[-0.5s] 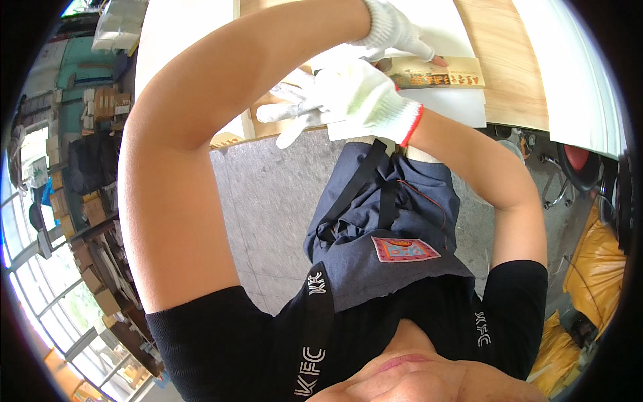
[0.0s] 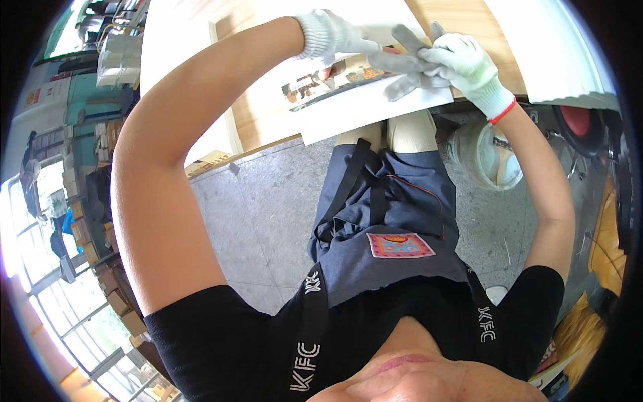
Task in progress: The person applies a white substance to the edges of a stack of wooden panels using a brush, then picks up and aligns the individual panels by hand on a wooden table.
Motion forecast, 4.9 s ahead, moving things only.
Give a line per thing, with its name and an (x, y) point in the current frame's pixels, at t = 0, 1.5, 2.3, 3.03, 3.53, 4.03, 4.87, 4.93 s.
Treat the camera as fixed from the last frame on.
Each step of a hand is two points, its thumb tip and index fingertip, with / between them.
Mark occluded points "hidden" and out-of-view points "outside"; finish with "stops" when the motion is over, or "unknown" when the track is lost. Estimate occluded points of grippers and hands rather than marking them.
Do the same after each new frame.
white paper block with printed edge: (327, 50) (312, 24) (186, 138) (170, 128) (153, 130) stops
loose work glove with red cuff: (412, 64) (470, 15) stops
left hand: (327, 64)/(371, 51) (285, 89)/(285, 86) (180, 160)/(179, 159) (184, 152)/(180, 148) (178, 140)/(158, 128) unknown
right hand: (429, 63)/(418, 53) outside (224, 74)/(244, 55) (233, 73)/(254, 53) (206, 95)/(205, 78) (315, 119)/(319, 80) (407, 121)/(398, 98) (408, 125)/(398, 104)

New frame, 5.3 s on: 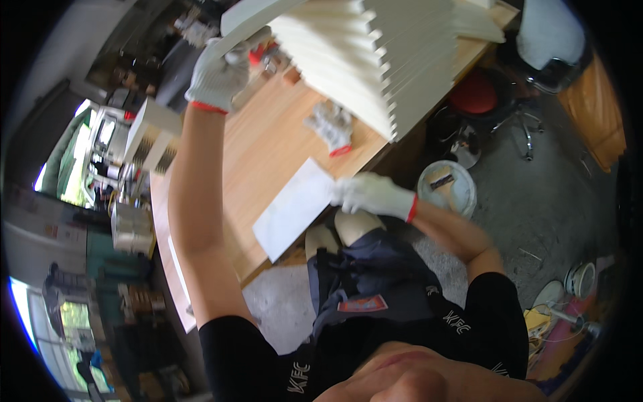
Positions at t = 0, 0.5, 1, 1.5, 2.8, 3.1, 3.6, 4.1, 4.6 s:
plain white paper block: (259, 12) (272, 174) (267, 186) (269, 187) (272, 190) (271, 191) stops
left hand: (231, 36)/(244, 26) (232, 211)/(238, 203) (262, 234)/(241, 230) (281, 248)/(260, 241) (282, 245)/(259, 238) (282, 245)/(258, 236) (280, 245)/(258, 236) (279, 244)/(259, 236) (281, 244)/(258, 230)
right hand: (339, 190)/(329, 188) (306, 140)/(307, 117) (307, 156)/(312, 134) (335, 188)/(327, 154) (337, 185)/(326, 152) (338, 180)/(326, 152) stops

